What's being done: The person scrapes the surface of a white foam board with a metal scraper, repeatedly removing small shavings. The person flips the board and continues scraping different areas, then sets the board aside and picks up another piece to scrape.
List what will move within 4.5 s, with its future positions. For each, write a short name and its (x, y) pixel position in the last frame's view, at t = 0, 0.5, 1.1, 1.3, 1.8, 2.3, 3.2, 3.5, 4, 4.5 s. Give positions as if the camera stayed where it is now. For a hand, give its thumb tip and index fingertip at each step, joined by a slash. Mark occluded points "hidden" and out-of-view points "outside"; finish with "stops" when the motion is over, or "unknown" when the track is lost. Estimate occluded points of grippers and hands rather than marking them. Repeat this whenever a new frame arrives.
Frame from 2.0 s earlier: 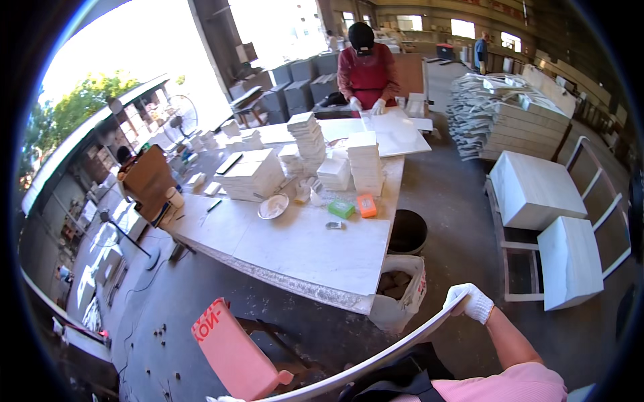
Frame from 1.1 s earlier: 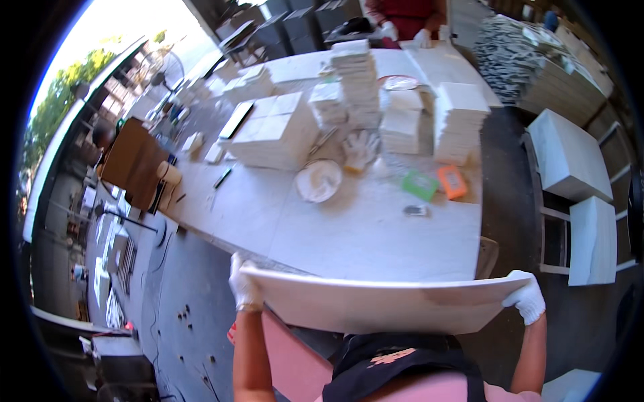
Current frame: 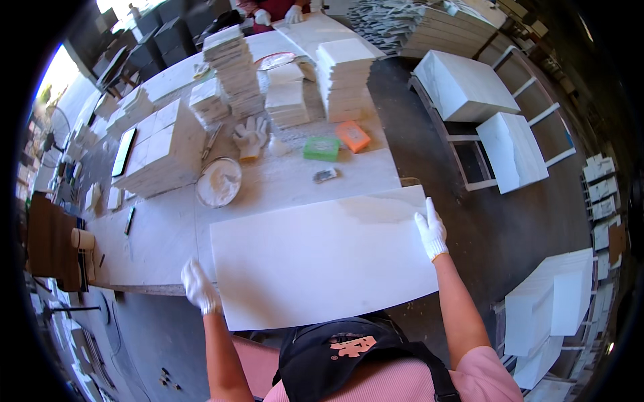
large white marble-patterned board: (324, 259) (325, 255) (317, 250) (312, 251) (321, 249) (327, 255) (323, 247) stops
left hand: (193, 264)/(193, 262) (206, 318)/(224, 320) (200, 308)/(217, 318) (202, 309)/(226, 309) (210, 313)/(236, 307) (205, 306)/(221, 307) (226, 236)/(213, 217) (223, 234)/(210, 217) (224, 234)/(210, 217) (231, 225)/(214, 208)
right hand: (417, 216)/(429, 198) (429, 269)/(437, 254) (420, 255)/(432, 235) (405, 232)/(418, 208) (245, 243)/(243, 214) (226, 297)/(213, 277) (363, 219)/(379, 197) (267, 287)/(264, 254) (382, 217)/(397, 195) (352, 273)/(372, 252)

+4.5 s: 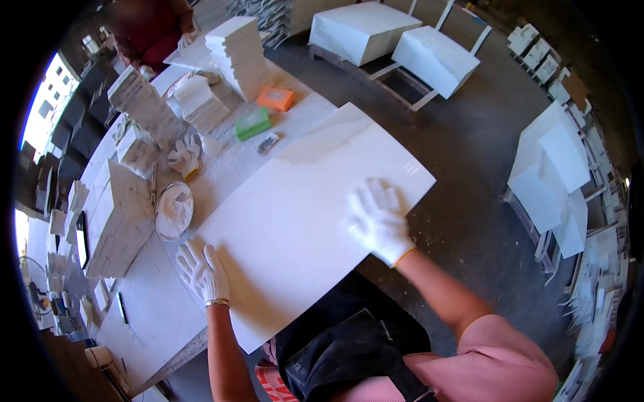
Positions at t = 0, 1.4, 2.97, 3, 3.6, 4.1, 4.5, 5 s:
thin metal scraper blade: hidden hidden (184, 194) (185, 193) (189, 190) (198, 195) stops
left hand: (209, 249)/(186, 243) (225, 359)/(243, 332) (210, 278)/(194, 267) stops
right hand: (350, 223)/(357, 190) (245, 355)/(224, 337) (188, 198)/(191, 178) (187, 199)/(190, 179) (192, 184)/(190, 180) (201, 191)/(198, 188) (199, 197)/(195, 194) (209, 197)/(205, 193)

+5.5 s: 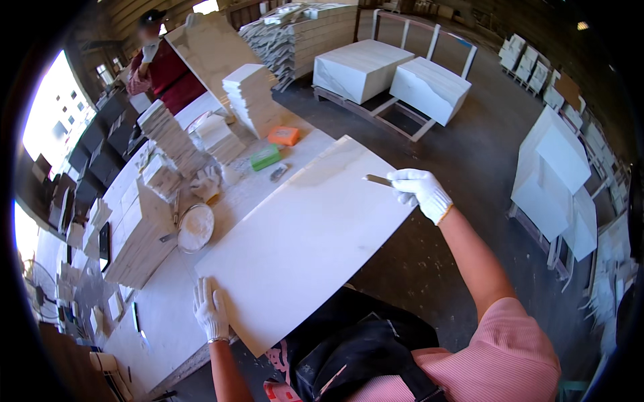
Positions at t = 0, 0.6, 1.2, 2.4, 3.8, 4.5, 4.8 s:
thin metal scraper blade: (379, 181) (389, 207) (376, 220) (374, 235) (355, 233) stops
left hand: (217, 293)/(206, 280) (306, 308)/(300, 279) (293, 316)/(298, 289) (330, 375)/(319, 354) (249, 279)/(232, 257) unknown
right hand: (397, 183)/(390, 179) (405, 210)/(398, 206) (393, 224)/(386, 220) (390, 237)/(383, 232) (372, 232)/(365, 227) (373, 232)/(364, 226) (372, 237)/(369, 227)

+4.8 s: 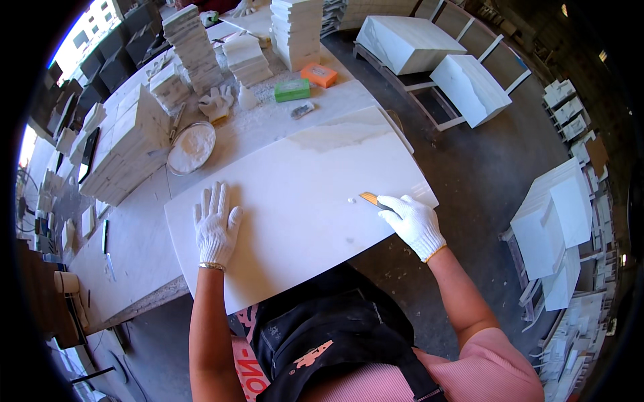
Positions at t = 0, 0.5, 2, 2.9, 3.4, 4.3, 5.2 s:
thin metal scraper blade: (372, 200) (362, 205) (361, 207) (397, 222) (436, 166) (227, 151) (225, 146)
right hand: (386, 212)/(385, 200) (374, 217)/(373, 204) (378, 222)/(374, 211) (410, 233)/(406, 224) (445, 175)/(442, 171) (238, 149)/(236, 145) (234, 145)/(235, 141)

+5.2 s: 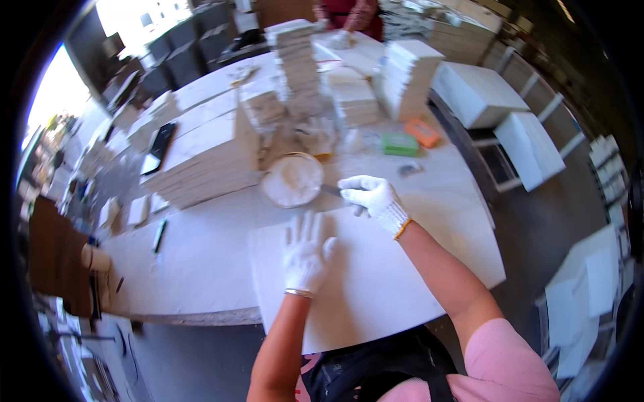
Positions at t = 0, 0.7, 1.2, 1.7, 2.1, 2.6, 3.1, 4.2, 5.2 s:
thin metal scraper blade: (332, 190) (481, 234) (469, 227) (475, 227) (466, 225) (467, 231) (465, 226) (468, 231) (505, 234)
right hand: (344, 192)/(341, 187) (492, 243)/(488, 237) (477, 235)/(475, 229) (481, 240)/(480, 230) (474, 236)/(469, 229) (478, 242)/(473, 235) (475, 236)/(470, 231) (479, 239)/(473, 235) (506, 244)/(507, 228)

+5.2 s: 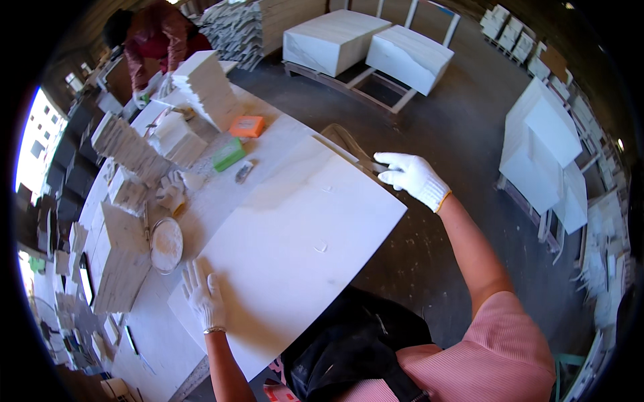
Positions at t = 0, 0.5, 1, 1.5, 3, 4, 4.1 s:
thin metal scraper blade: (378, 167) (373, 244) (363, 240) (424, 195) hidden (329, 213) (312, 233)
right hand: (384, 176)/(379, 158) (389, 241)/(383, 244) (378, 236)/(372, 233) (432, 200)/(425, 200) (424, 199)/(419, 202) (345, 221)/(340, 211) (327, 243)/(322, 231)

